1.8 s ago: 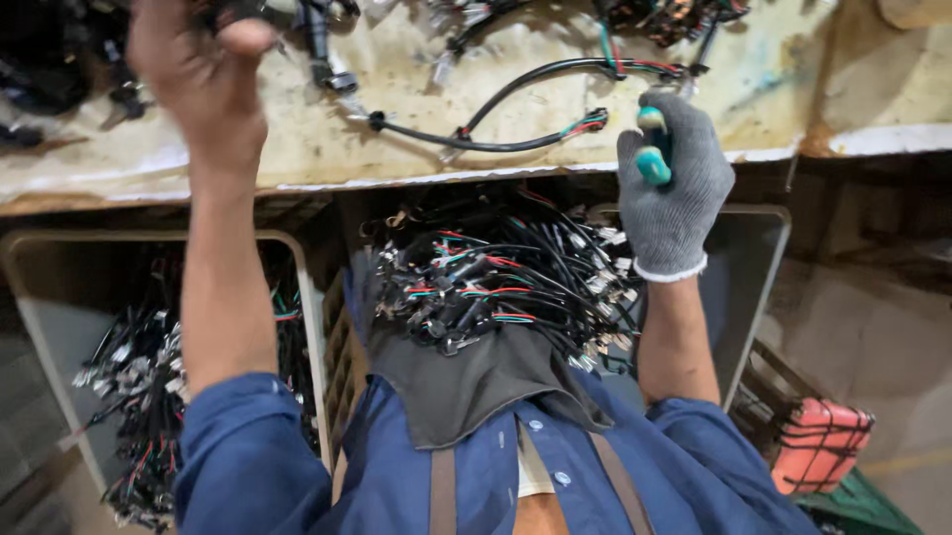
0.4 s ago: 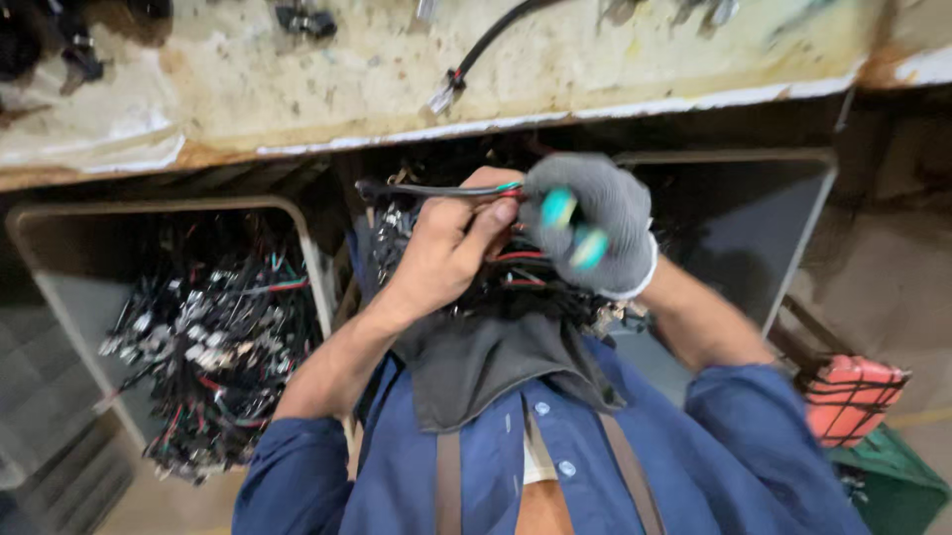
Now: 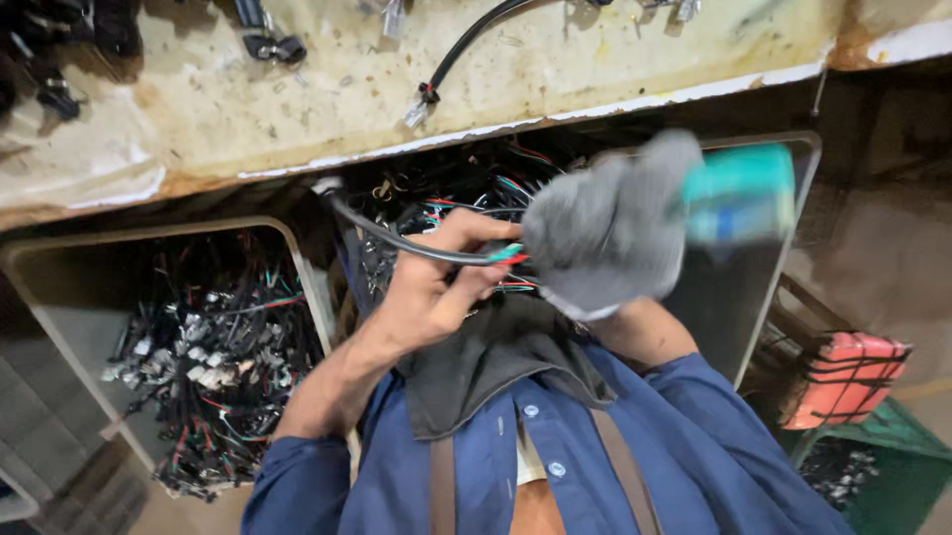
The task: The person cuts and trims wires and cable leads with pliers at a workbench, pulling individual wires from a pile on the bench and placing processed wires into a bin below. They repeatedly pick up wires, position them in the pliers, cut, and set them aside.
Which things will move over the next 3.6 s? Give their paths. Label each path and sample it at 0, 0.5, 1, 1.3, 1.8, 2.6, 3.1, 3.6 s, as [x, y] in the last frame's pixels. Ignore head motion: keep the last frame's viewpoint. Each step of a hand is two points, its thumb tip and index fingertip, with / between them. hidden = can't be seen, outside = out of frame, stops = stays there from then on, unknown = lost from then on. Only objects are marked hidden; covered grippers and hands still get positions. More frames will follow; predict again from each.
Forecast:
teal-handled pliers: [699, 201] [572, 107] [631, 40] [567, 224] [583, 180] [617, 112] [640, 66] [579, 80]
black cable with connector: [409, 245] [522, 302] [522, 302] [522, 302] [522, 302] hidden hidden hidden
black cable with connector: outside outside [542, 7] [470, 66] [480, 81] [538, 179] [546, 294] [554, 299]
black cable with connector: [479, 27] [479, 27] [479, 27] [479, 27] [479, 27] [479, 27] [468, 26] [480, 87]
black ignition switch: [479, 265] [413, 321] [413, 321] hidden hidden hidden hidden hidden
black ignition switch: hidden hidden [355, 116] [462, 214] [476, 218] [521, 321] [477, 318] [442, 315]
left hand: [509, 264]/[518, 230] [376, 203]/[385, 191] [336, 121]/[363, 82] [467, 228]/[472, 177] [496, 235]/[501, 199] [532, 342]/[558, 224] [447, 330]/[475, 310] outside
right hand: [537, 189]/[550, 166] [526, 96]/[574, 67] [552, 67]/[579, 65] [512, 197]/[523, 193] [519, 190]/[533, 169] unknown

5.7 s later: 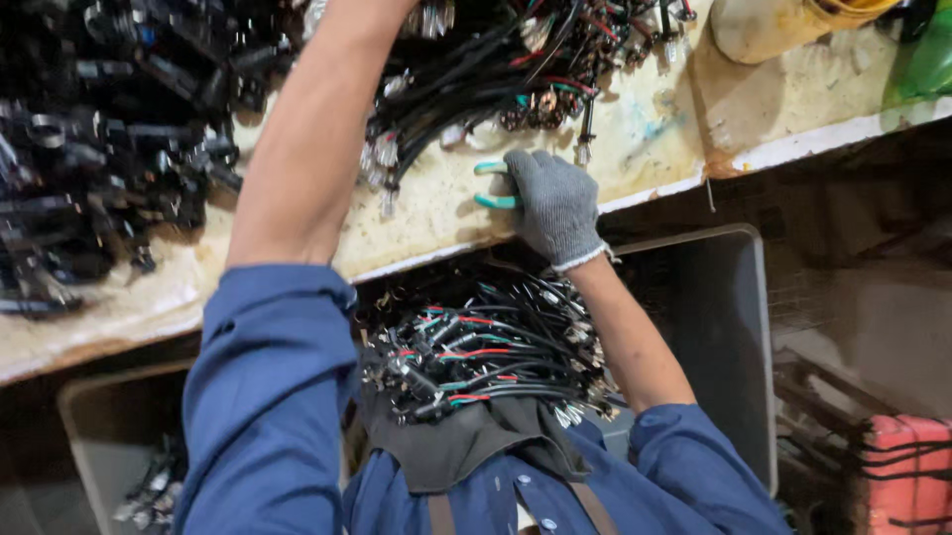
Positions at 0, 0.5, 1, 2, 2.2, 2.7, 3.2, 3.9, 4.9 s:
teal-handled pliers: [503, 186] [510, 231] [446, 126] [528, 204] [521, 218] [567, 212] [515, 336] [618, 324] [503, 244]
bundle of black cables: hidden [459, 153] [405, 93] [380, 172] stops
black cable with connector: hidden hidden hidden [460, 139] [473, 154] [510, 169] [412, 226] [396, 277] [511, 412]
black ignition switch: hidden hidden hidden hidden [254, 214] [398, 296] [446, 324] [442, 363] [402, 423]
black ignition switch: hidden hidden hidden hidden hidden [203, 231] [203, 231] [203, 231] [272, 284]
right hand: [497, 191]/[510, 161] [503, 223]/[512, 203] [429, 143]/[452, 119] [524, 208]/[538, 186] [514, 221]/[534, 205] [528, 232]/[530, 174] [484, 321]/[489, 308] [505, 328]/[516, 317] [527, 260]/[527, 236]

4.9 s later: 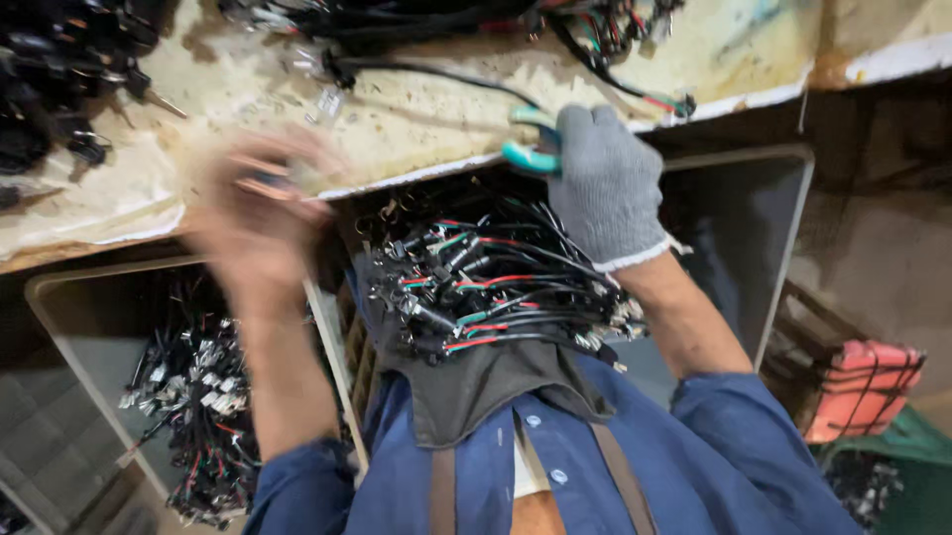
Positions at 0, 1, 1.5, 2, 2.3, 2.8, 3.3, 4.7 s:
teal-handled pliers: [541, 143] [690, 259] [501, 38] [537, 132] [518, 141] [538, 227] [638, 150] [525, 129]
black cable with connector: [443, 74] [399, 229] [522, 334] [522, 334] [522, 334] hidden hidden hidden
black cable with connector: hidden hidden hidden [468, 52] [458, 53] [418, 125] [392, 155] [533, 328]
black ignition switch: [268, 178] [459, 278] hidden hidden hidden hidden hidden hidden
black ignition switch: hidden hidden hidden hidden [349, 159] [469, 241] [459, 258] [432, 335]
left hand: [326, 174]/[294, 148] [487, 266]/[496, 232] [468, 341]/[455, 299] [139, 7]/outside [317, 169]/[358, 111] [489, 233]/[493, 205] [472, 264]/[472, 218] [235, 3]/outside
right hand: [566, 164]/[572, 135] [542, 242]/[551, 214] [524, 41]/outside [553, 122]/[544, 96] [547, 147]/[542, 116] [496, 223]/[500, 208] [541, 188]/[560, 176] [529, 131]/[518, 89]

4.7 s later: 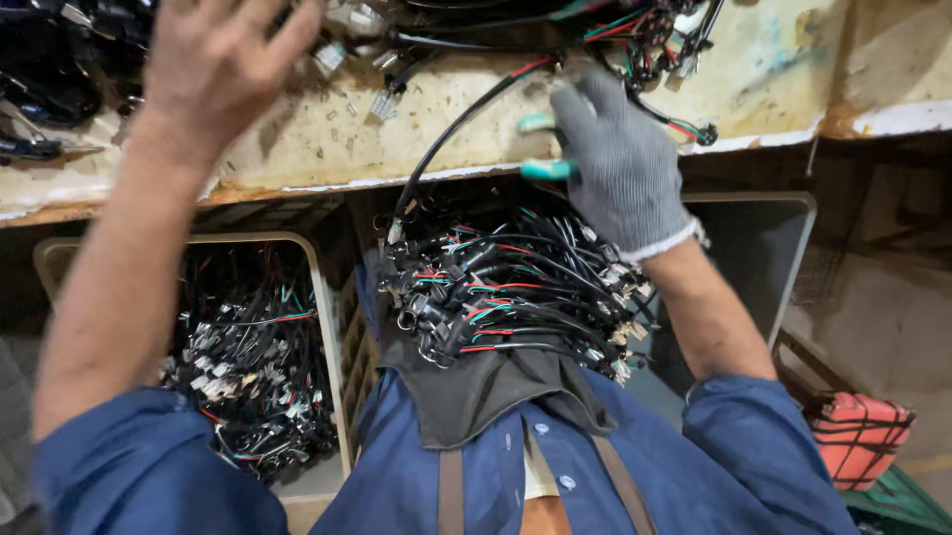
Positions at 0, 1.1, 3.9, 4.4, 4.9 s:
teal-handled pliers: [553, 149] [501, 309] [817, 63] stops
red-handled mallet with yellow head: hidden hidden [945, 60] [851, 82] [821, 59]
black cable with connector: [454, 126] [428, 218] [564, 331] stops
black ignition switch: hidden [467, 257] [457, 319] stops
left hand: [299, 3]/outside [492, 255]/[509, 232] [657, 527]/[677, 499] [618, 525]/[626, 532] [586, 517]/[622, 514]
right hand: [558, 151]/[553, 109] [518, 287]/[517, 273] [884, 69]/[901, 71] [819, 34]/[834, 23] [699, 14]/[725, 19]

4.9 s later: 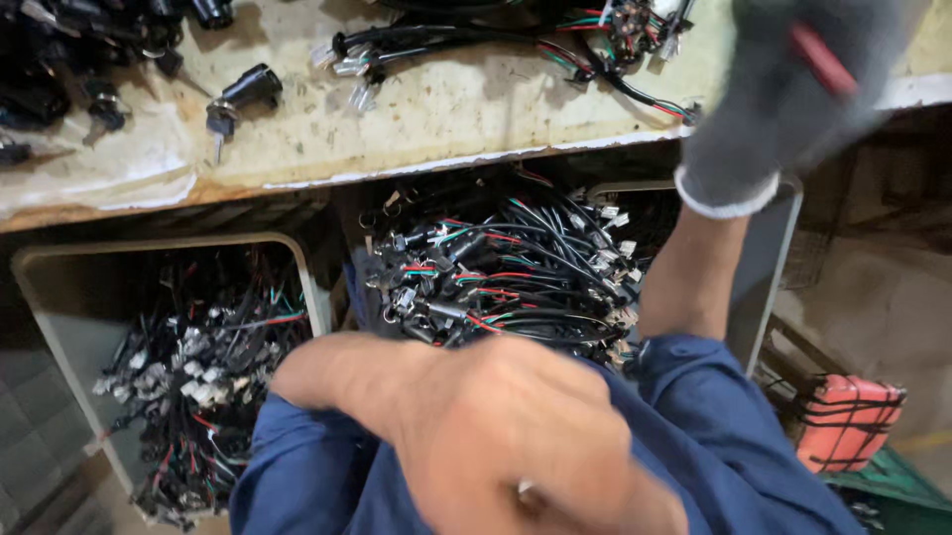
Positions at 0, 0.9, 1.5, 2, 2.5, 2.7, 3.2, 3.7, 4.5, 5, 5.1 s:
teal-handled pliers: [794, 40] [794, 40] [794, 40] [794, 40] [780, 168] [519, 114] [493, 136] [493, 139] [706, 237] [572, 141] [563, 133]
red-handled mallet with yellow head: [796, 33] [680, 145] [685, 78] hidden hidden hidden hidden hidden hidden hidden hidden
bundle of black cables: [491, 9] [485, 9] outside outside stops
black cable with connector: hidden hidden hidden [452, 20] [452, 20] [452, 20] [439, 42] [459, 55] [418, 140] [553, 304] [549, 320]
black ignition switch: [250, 88] [250, 88] [250, 88] [250, 88] [213, 104] [314, 135] [434, 233] [448, 235] [461, 261] [463, 293] [466, 301]
left hand: [577, 496]/[612, 491] [469, 106]/[468, 22] [470, 103]/[463, 20] [376, 119]/[386, 79] [245, 111]/[197, 75] [313, 172]/[308, 106] [459, 249]/[443, 212] [447, 260]/[467, 222] [492, 267]/[492, 225] [463, 311]/[496, 252] [400, 266]/[402, 217]
right hand: outside [690, 157]/[701, 157] [710, 124]/[740, 107] unknown

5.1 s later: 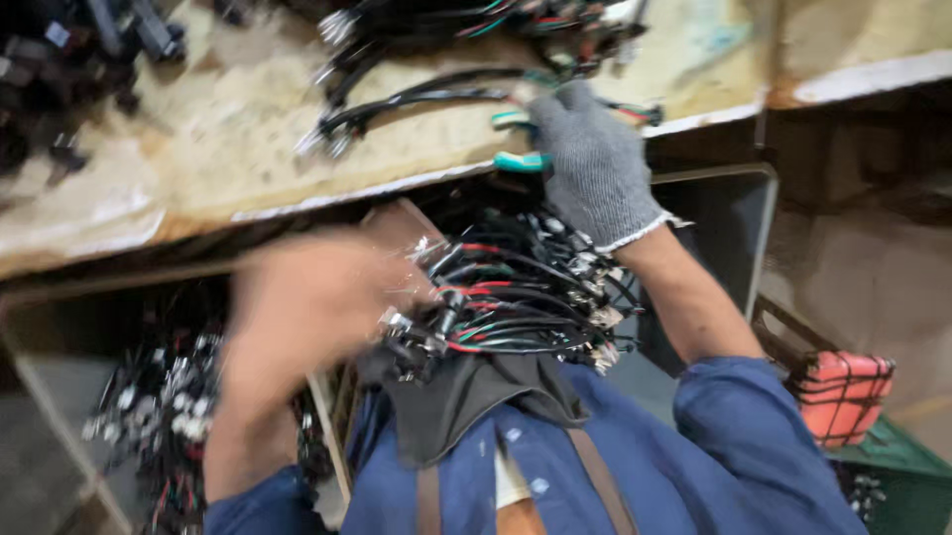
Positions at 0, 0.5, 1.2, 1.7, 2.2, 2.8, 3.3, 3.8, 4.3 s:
teal-handled pliers: [528, 141] [500, 166] [544, 116] [553, 106] [610, 149] [606, 209] [460, 208] [595, 241] [568, 140]
black cable with connector: [431, 97] [431, 97] [442, 84] [421, 91] [404, 113] [334, 172] [297, 136] [561, 149] [503, 327]
black ignition switch: hidden hidden [161, 56] [272, 86] [418, 249] [429, 244] [423, 259] [470, 283] hidden
left hand: [375, 285]/[373, 237] [155, 102]/[159, 60] [212, 86]/[190, 43] [286, 99]/[272, 59] [449, 262]/[431, 227] [455, 257]/[447, 218] [443, 278]/[414, 214] [374, 335]/[369, 305] [341, 310]/[366, 258]
right hand: [553, 149]/[538, 109] [510, 156]/[511, 134] [517, 128]/[534, 94] [536, 113]/[543, 95] [538, 186]/[548, 172] [502, 222]/[505, 217] [449, 208]/[450, 171] [553, 242]/[566, 224] [546, 135]/[571, 108]

